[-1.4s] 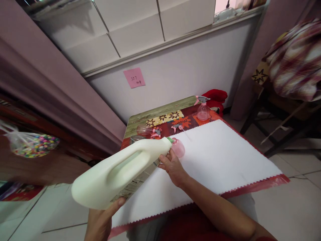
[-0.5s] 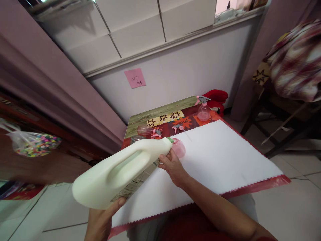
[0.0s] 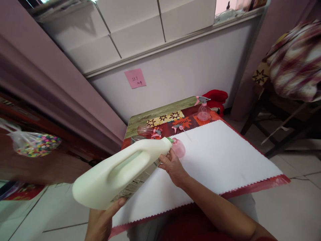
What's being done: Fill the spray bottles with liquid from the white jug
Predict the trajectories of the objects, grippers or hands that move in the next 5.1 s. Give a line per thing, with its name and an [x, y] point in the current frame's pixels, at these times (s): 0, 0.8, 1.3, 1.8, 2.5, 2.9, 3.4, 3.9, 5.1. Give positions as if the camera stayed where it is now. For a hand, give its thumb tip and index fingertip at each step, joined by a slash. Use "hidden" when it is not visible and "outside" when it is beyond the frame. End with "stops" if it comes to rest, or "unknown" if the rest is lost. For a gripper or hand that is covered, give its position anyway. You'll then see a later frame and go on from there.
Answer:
white jug with green spout: [125, 171] [126, 171] [134, 169] [144, 154] [134, 152] stops
left hand: [125, 191]/[113, 173] [127, 191]/[114, 172] [138, 191]/[130, 175] [149, 176]/[148, 166] [158, 179]/[157, 177] [179, 161]/[167, 151] [186, 154]/[170, 144] [185, 154]/[171, 146] [184, 153]/[171, 143]
right hand: [160, 154]/[161, 146] [161, 155]/[162, 146] [156, 152]/[161, 139] [133, 158]/[141, 135] [128, 158]/[132, 134] [191, 117]/[194, 122] [183, 128]/[187, 127] [177, 120]/[180, 123] [172, 135]/[173, 135]

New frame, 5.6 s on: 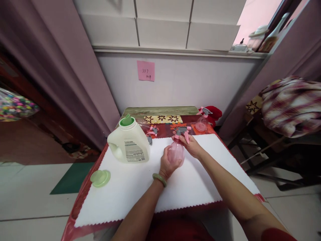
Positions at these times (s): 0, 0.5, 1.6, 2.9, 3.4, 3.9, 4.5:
translucent pink bottle: [176, 152] [177, 154] [176, 153] [178, 153] [176, 153] [176, 157] [176, 163]
pink and grey spray head: [182, 132] [184, 131] [184, 134] [183, 131] [179, 135] [175, 140] [171, 144]
right hand: [178, 136]/[175, 136] [180, 135]/[176, 135] [180, 137]/[184, 138] [182, 136]/[181, 141] [178, 139]/[177, 143] [174, 144]/[178, 150] [170, 149]/[173, 150]

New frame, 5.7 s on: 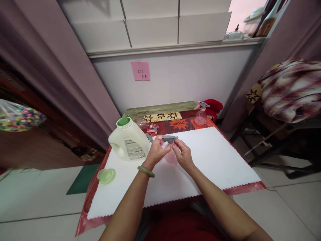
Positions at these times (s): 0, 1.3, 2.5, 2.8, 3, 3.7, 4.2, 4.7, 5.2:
translucent pink bottle: [171, 157] [171, 152] [171, 155] [173, 153] [172, 160] [175, 151] [176, 161] [182, 147] [192, 129]
pink and grey spray head: [168, 139] [168, 140] [168, 141] [165, 134] [165, 130] [162, 126] [168, 132] [184, 122] [202, 114]
left hand: [171, 145]/[171, 140] [176, 147]/[171, 141] [176, 147]/[172, 142] [173, 142]/[170, 135] [172, 140]/[169, 132] [171, 132]/[166, 128] [177, 139]/[176, 138] [170, 148]/[168, 145] [165, 159]/[164, 156]
right hand: [174, 146]/[172, 144] [167, 154]/[171, 146] [165, 162]/[176, 145] [166, 162]/[174, 143] [173, 166]/[170, 146] [179, 154]/[173, 142] [176, 170]/[171, 150] [182, 153]/[181, 141] [187, 133]/[195, 127]

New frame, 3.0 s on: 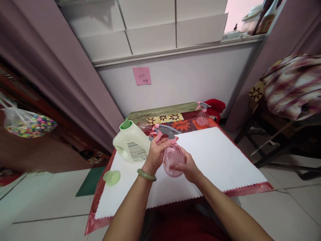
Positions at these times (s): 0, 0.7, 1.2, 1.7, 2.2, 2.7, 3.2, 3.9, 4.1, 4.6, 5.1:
translucent pink bottle: [174, 161] [176, 152] [177, 161] [183, 148] [194, 129] [205, 118] [195, 122] [209, 127] stops
pink and grey spray head: [166, 132] [162, 128] [168, 134] [184, 123] [203, 114] [210, 103] [198, 110] [214, 115] stops
left hand: [172, 141]/[170, 134] [171, 134]/[166, 129] [177, 140]/[177, 139] [172, 149]/[170, 147] [167, 161]/[167, 157] [167, 160]/[167, 156] [166, 160]/[166, 156] [166, 160]/[166, 156] [166, 162]/[166, 156] [167, 164]/[167, 157] [166, 164]/[166, 156]
right hand: [174, 166]/[171, 147] [180, 155]/[175, 143] [177, 171]/[173, 151] [183, 154]/[182, 142] [189, 133]/[197, 128] [201, 122]/[211, 116] [189, 126]/[197, 119] [206, 132]/[214, 124] [206, 132]/[214, 125] [203, 135]/[209, 133] [157, 131]/[158, 130]

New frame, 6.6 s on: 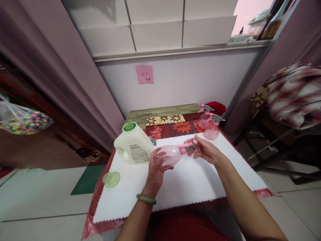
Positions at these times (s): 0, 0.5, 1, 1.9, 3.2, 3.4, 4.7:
translucent pink bottle: [166, 156] [176, 165] [182, 172] [175, 173] [173, 167] [172, 163] [174, 146]
pink and grey spray head: [190, 146] [197, 147] [204, 147] [195, 145] [199, 122] [190, 137] [189, 139]
left hand: [163, 157]/[162, 149] [181, 174]/[161, 156] [184, 184]/[179, 171] [171, 167]/[174, 166] [171, 174]/[169, 165] [175, 174]/[167, 160] [181, 152]/[167, 141]
right hand: [191, 142]/[188, 146] [185, 144]/[183, 148] [191, 144]/[191, 154] [184, 141]/[181, 148] [190, 125]/[199, 127] [191, 138]/[196, 136] [185, 155]/[183, 154]

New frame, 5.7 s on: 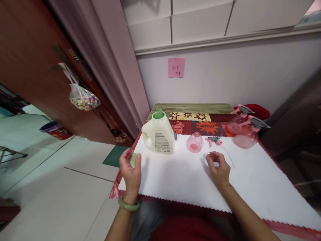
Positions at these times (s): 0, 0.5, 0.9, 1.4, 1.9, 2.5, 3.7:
white jug with green spout: [160, 135] [158, 135] [160, 133] [168, 134] [172, 136] [164, 138] [154, 137]
left hand: [138, 155]/[129, 150] [137, 130]/[142, 130] [144, 127]/[149, 128] [163, 128]/[155, 129] [164, 133]/[158, 125] [144, 143]/[146, 138] [136, 138]/[132, 134]
right hand: [208, 157]/[211, 154] [169, 145]/[176, 138] [168, 146]/[175, 134] [166, 148]/[169, 139] [171, 147]/[171, 135] [171, 150]/[170, 139] [181, 135]/[178, 129]

